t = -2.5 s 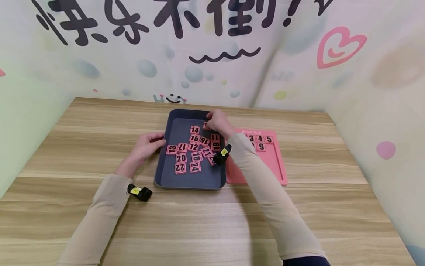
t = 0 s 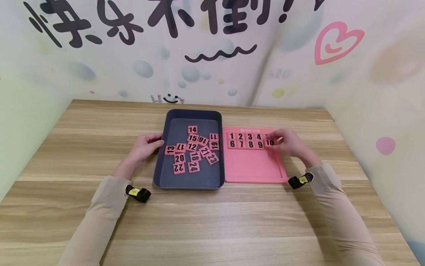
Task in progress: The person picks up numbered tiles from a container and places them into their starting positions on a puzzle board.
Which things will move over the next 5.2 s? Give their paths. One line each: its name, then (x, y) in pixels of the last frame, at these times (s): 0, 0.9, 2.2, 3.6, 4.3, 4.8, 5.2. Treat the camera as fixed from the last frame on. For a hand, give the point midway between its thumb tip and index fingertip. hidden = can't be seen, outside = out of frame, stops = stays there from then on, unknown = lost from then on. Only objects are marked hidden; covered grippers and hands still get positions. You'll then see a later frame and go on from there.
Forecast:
pink number 11 tile: (214, 137) (214, 137) hidden (205, 132) stops
right hand: (267, 143) (267, 144) (204, 133) (206, 126) (202, 125) (202, 129) (201, 131)

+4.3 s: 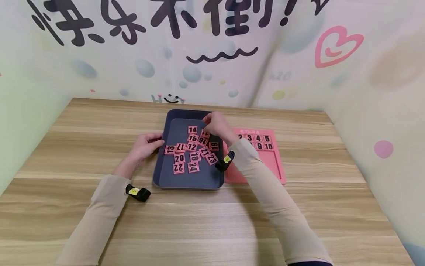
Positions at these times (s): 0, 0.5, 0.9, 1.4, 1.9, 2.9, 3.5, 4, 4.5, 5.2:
pink number 11 tile: (205, 133) (205, 133) (205, 132) (203, 130) (212, 129) (238, 157) (240, 158) (236, 158) (232, 153) (232, 153)
right hand: (202, 126) (202, 129) (201, 131) (199, 130) (210, 129) (235, 159) (238, 161) (238, 162) (234, 158) (226, 141)

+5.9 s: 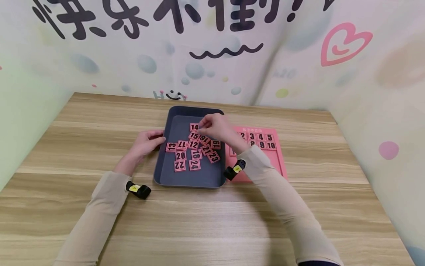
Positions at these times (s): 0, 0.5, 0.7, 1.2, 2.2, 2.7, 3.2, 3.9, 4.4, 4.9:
pink number 12 tile: (193, 145) (193, 145) (193, 145) (193, 145) (218, 136) (244, 149) (245, 154) stops
right hand: (198, 131) (191, 142) (192, 143) (192, 147) (218, 139) (244, 151) (245, 155) (243, 146) (213, 133) (186, 131)

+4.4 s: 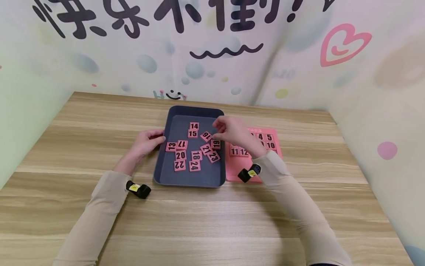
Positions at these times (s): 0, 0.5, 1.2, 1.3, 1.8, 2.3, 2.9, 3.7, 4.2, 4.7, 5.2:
pink number 13 tile: (171, 147) (171, 147) (171, 147) (171, 147) (174, 142) (202, 133) (240, 139) (259, 154) (257, 155) (254, 152) (255, 153)
right hand: (212, 133) (186, 131) (169, 146) (169, 147) (172, 142) (199, 135) (237, 143) (258, 157) (258, 158) (256, 157) (239, 132)

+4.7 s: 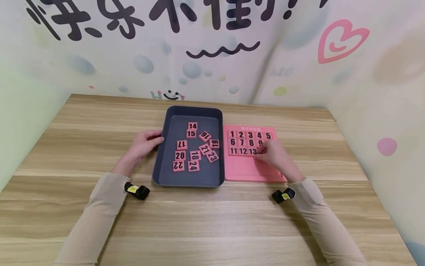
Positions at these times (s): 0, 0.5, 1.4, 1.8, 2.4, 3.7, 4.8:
pink number 14 tile: (193, 126) (193, 126) (193, 126) (192, 126) (192, 125) (253, 137) (262, 152)
right hand: (255, 156) (237, 132) (193, 120) (194, 125) (193, 125) (254, 138) (265, 153)

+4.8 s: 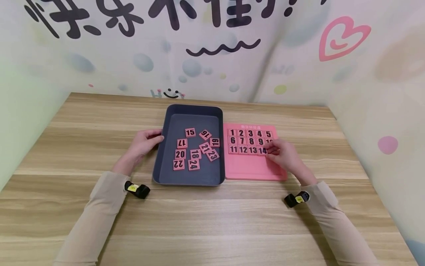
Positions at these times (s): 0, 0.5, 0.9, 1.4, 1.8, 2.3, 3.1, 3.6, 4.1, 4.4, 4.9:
pink number 15 tile: (191, 132) (191, 132) (191, 132) (191, 132) (191, 132) (191, 132) (189, 132) (196, 124) (224, 123) (244, 124) (269, 137)
right hand: (265, 152) (263, 147) (234, 131) (205, 122) (193, 122) (192, 129) (191, 132) (198, 125) (227, 123) (246, 126) (271, 138)

